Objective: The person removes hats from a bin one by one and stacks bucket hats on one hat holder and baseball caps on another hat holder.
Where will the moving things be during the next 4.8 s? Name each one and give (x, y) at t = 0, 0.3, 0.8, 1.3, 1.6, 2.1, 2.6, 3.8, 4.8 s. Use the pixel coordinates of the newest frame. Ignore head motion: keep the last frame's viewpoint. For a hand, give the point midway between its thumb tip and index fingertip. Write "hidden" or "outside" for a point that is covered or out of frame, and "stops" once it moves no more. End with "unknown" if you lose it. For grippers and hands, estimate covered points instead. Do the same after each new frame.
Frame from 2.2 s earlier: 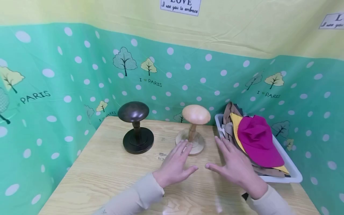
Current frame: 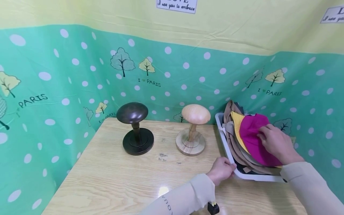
magenta baseball cap: (257, 139) (259, 138) (267, 135) (260, 129) (250, 133) (240, 140) (240, 140) (215, 116) (196, 115)
left hand: (234, 168) (234, 168) (234, 169) (233, 169) (229, 157) (232, 151) (227, 151) (194, 115) (182, 116)
right hand: (259, 134) (263, 131) (276, 124) (274, 119) (265, 123) (247, 134) (260, 144) (230, 122) (212, 123)

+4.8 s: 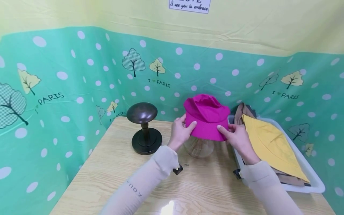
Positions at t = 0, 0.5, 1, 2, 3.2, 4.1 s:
magenta baseball cap: (206, 116) (204, 127) (203, 133) stops
left hand: (192, 118) (189, 132) (185, 140) (183, 144) (190, 149) (217, 156)
right hand: (222, 126) (217, 141) (215, 150) (214, 151) (223, 170) (251, 152)

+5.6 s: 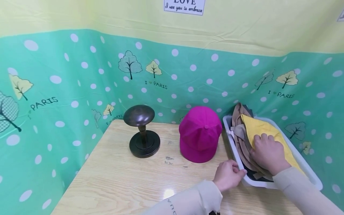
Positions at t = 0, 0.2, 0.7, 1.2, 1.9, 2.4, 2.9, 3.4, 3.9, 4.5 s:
yellow bucket hat: (268, 136) (268, 134) (266, 131) (266, 134) (256, 145) (253, 152) (252, 151) (254, 154) (261, 143) (249, 142)
left hand: (243, 171) (242, 171) (242, 171) (243, 172) (241, 169) (244, 157) (243, 159) (240, 160) (225, 145) (211, 139)
right hand: (255, 148) (257, 149) (262, 145) (268, 142) (254, 150) (243, 151) (242, 151) (262, 144) (300, 129) (293, 134)

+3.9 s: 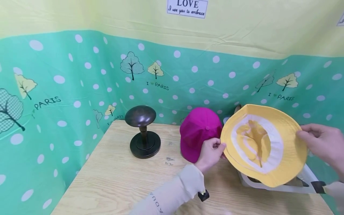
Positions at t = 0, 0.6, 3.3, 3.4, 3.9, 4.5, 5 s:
yellow bucket hat: (262, 145) (250, 143) (244, 144) (241, 142) (214, 138) (190, 130) (167, 126)
left hand: (226, 146) (212, 140) (207, 143) (203, 141) (180, 136) (155, 129) (132, 122)
right hand: (300, 131) (293, 136) (279, 140) (274, 139) (246, 132) (223, 123) (199, 119)

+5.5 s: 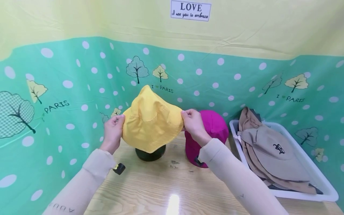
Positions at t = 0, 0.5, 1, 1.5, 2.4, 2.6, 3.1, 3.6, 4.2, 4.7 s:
yellow bucket hat: (152, 121) (145, 122) (147, 128) (146, 132) stops
left hand: (122, 117) (120, 120) (122, 130) (123, 131) (122, 138) (131, 140) (158, 149) (193, 160) (226, 170) (244, 176)
right hand: (180, 114) (168, 120) (168, 128) (168, 133) (194, 159) (211, 158) (249, 147) (267, 142) (268, 144) (262, 146)

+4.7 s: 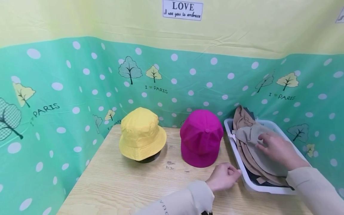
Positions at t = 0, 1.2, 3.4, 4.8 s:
gray baseball cap with black letter: (263, 149) (270, 139) (248, 153) (202, 113)
left hand: (239, 174) (244, 176) (231, 157) (186, 112)
right hand: (256, 144) (278, 137) (272, 160) (225, 121)

